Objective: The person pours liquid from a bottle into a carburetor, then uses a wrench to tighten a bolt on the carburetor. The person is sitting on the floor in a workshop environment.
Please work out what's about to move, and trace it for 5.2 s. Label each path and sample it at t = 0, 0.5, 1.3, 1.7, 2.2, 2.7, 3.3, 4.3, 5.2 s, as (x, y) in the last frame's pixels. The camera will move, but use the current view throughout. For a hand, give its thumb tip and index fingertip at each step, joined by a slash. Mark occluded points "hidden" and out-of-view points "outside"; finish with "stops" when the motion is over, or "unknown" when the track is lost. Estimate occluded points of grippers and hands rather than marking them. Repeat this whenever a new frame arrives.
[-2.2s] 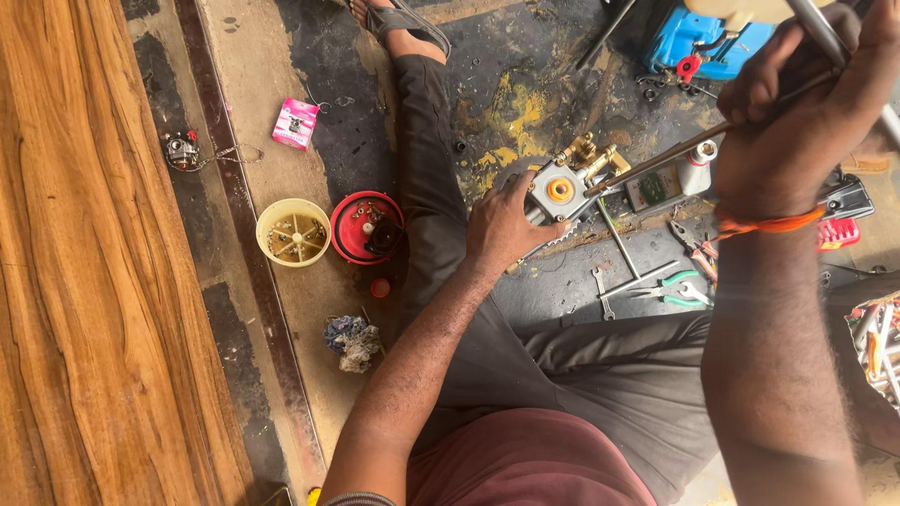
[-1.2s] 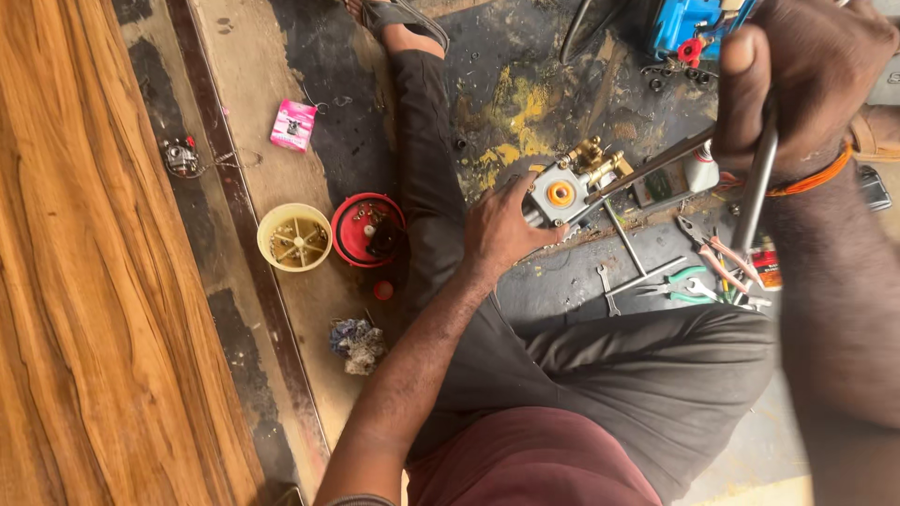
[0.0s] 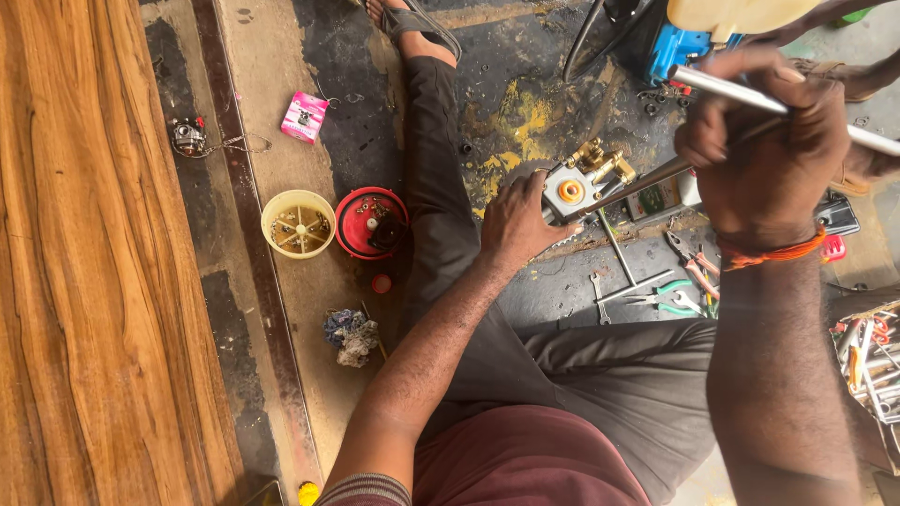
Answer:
T-handle socket wrench: (675, 166) (701, 174) (667, 194) (693, 179) (723, 175) (685, 169) (654, 188) (674, 173) (667, 104)
right hand: (804, 79)/(720, 97) (680, 116)/(661, 172) (681, 174)/(683, 102) (811, 58)/(787, 100) (807, 92)/(765, 114) (764, 124)/(713, 135) (674, 200)/(669, 135) (800, 127)/(718, 118) outside/(740, 74)

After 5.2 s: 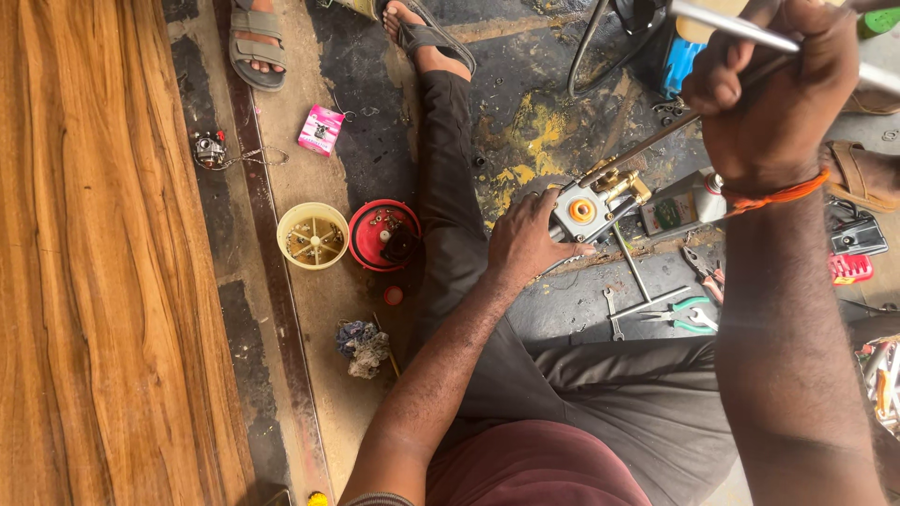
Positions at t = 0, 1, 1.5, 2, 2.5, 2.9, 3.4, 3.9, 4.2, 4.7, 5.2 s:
T-handle socket wrench: (681, 124) (662, 116) (659, 126) (662, 130) (667, 113) (664, 107) (668, 129) (653, 130) (666, 126) (688, 129) (662, 116)
left hand: (590, 256)/(552, 192) (593, 251)/(557, 191) (588, 252)/(555, 190) (587, 252)/(552, 191) (593, 252)/(555, 194) (571, 258)/(554, 189) (574, 265)/(558, 194) (597, 260)/(554, 205) (589, 255)/(553, 195) (576, 257)/(551, 192) (570, 257)/(558, 186)
right hand: (819, 18)/(757, 94) outside (663, 34)/(620, 90) (700, 158)/(686, 53) (726, 51)/(785, 42) (714, 78)/(714, 48) (682, 76)/(718, 76) (746, 9)/(731, 38) (755, 29)/(751, 56) (837, 37)/(775, 103) (730, 59)/(731, 81)

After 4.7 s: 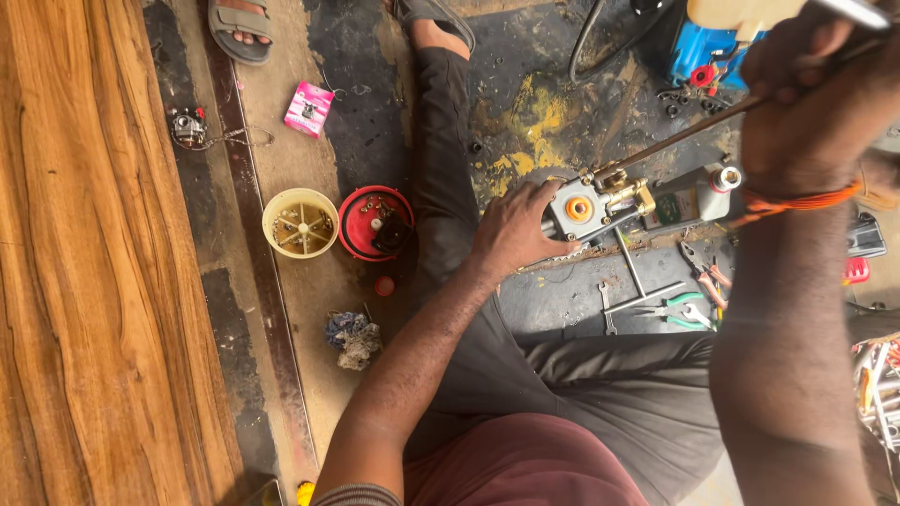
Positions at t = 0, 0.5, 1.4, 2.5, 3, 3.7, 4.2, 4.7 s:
T-handle socket wrench: (703, 125) (681, 114) (683, 152) (693, 213) (629, 251) (688, 216) (723, 206) (724, 193)
silver carburetor with brass fittings: (588, 207) (584, 207) (574, 223) (593, 203) (584, 210) (577, 206) (582, 206) (585, 205)
left hand: (574, 251)/(551, 182) (568, 250)/(558, 176) (554, 268)/(549, 191) (581, 247)/(560, 184) (567, 254)/(558, 181) (563, 250)/(545, 177) (571, 248)/(552, 177) (575, 248)/(553, 181)
right hand: (877, 32)/(799, 100) (765, 57)/(759, 78) (702, 122)/(722, 121) outside/(758, 188) (647, 304)/(654, 215) (897, 181)/(749, 221) outside/(804, 207) (852, 144)/(796, 145)

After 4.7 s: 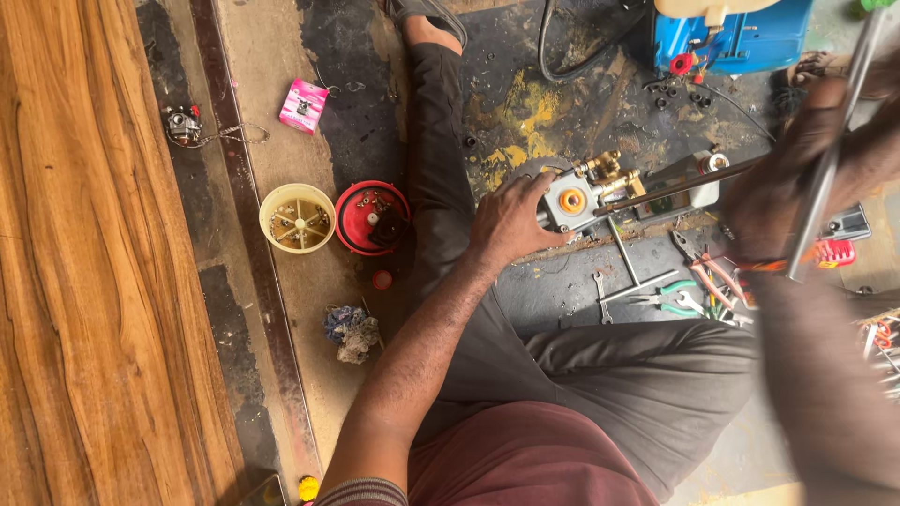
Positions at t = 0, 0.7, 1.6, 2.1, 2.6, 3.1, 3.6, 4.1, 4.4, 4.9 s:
T-handle socket wrench: (710, 177) (715, 182) (659, 161) (683, 169) (654, 165) (648, 171) (748, 263) (627, 264) (617, 266) (601, 275)
silver carburetor with brass fittings: (578, 197) (584, 199) (586, 198) (586, 201) (586, 200) (587, 202) (587, 202) (571, 171) (558, 180) (556, 197)
left hand: (569, 239)/(546, 173) (576, 242)/(550, 179) (588, 247)/(551, 176) (587, 248)/(553, 179) (584, 249)/(551, 179) (586, 242)/(549, 182) (569, 243)/(565, 175) (523, 207)/(559, 154) (514, 219)/(542, 170) (529, 241)/(515, 171)
right hand: (830, 123)/(778, 129) (862, 92)/(806, 97) (836, 97)/(722, 129) (863, 123)/(804, 96) (720, 99)/(727, 88) (731, 82)/(732, 110) (854, 242)/(847, 266) (685, 239)/(692, 254) (683, 239)/(690, 258) (660, 262)/(685, 255)

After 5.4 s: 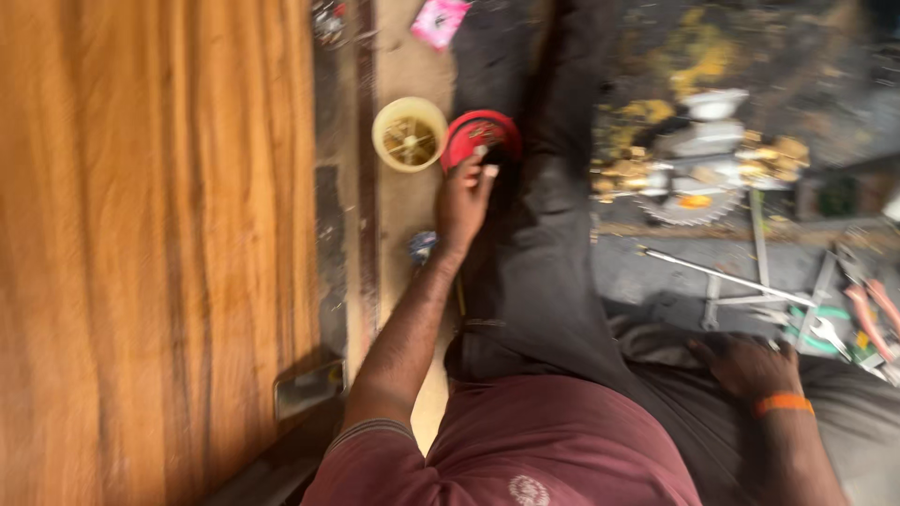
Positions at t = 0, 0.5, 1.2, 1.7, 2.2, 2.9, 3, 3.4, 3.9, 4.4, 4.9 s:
red bottle cap: (480, 215) (482, 215) outside outside outside outside outside outside outside outside outside
grey oil bottle with green label: (851, 197) (851, 197) (851, 197) (889, 201) (886, 205) (891, 205) (893, 203) (883, 208) (884, 203) (882, 205) (884, 212)
left hand: (492, 170)/(480, 153) (485, 212)/(468, 197) (829, 257)/(818, 234) outside outside outside outside outside outside outside outside
right hand: (688, 343)/(719, 335) (656, 326)/(664, 299) outside outside (897, 198)/outside (893, 210)/outside (899, 203)/outside outside (887, 191)/outside (892, 174)/outside outside

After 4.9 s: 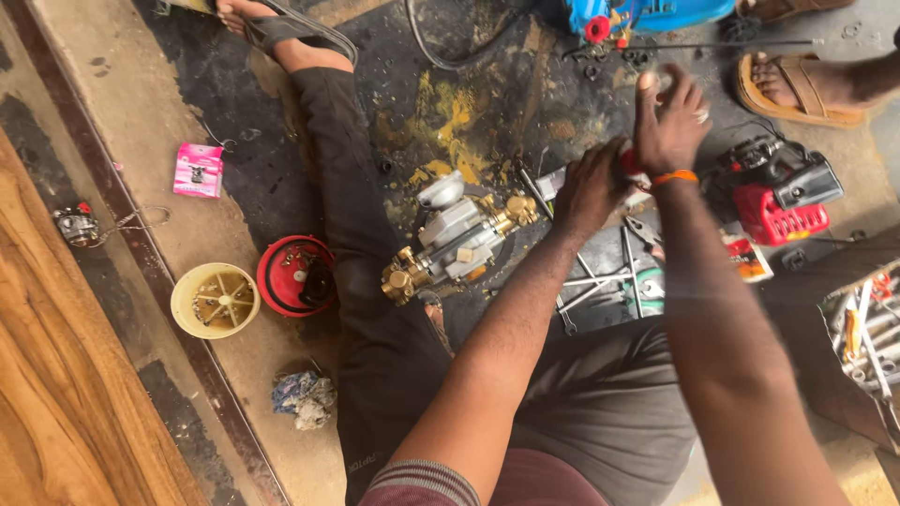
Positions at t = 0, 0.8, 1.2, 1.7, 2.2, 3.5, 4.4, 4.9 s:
silver carburetor with brass fittings: (458, 240) (458, 240) (458, 240) (458, 240) (458, 240) (458, 240) (463, 217) (468, 223)
red bottle cap: (630, 160) (642, 147) (647, 150) (637, 155) (645, 149) hidden hidden hidden
grey oil bottle with green label: (627, 190) (631, 184) (634, 181) (627, 183) (614, 186) (788, 371) stops
left hand: (648, 184)/(627, 122) (650, 173)/(632, 118) (652, 182)/(633, 123) (649, 184)/(631, 120) (605, 324)/(583, 272) (412, 187)/(392, 163) (418, 195)/(410, 199) (460, 264)/(452, 265)
right hand: (643, 83)/(685, 50) (629, 153)/(667, 153) (636, 162)/(667, 151) (639, 170)/(646, 152) (627, 154)/(661, 140) (674, 347)/(748, 341) (674, 345)/(737, 333) (601, 317)/(612, 300)

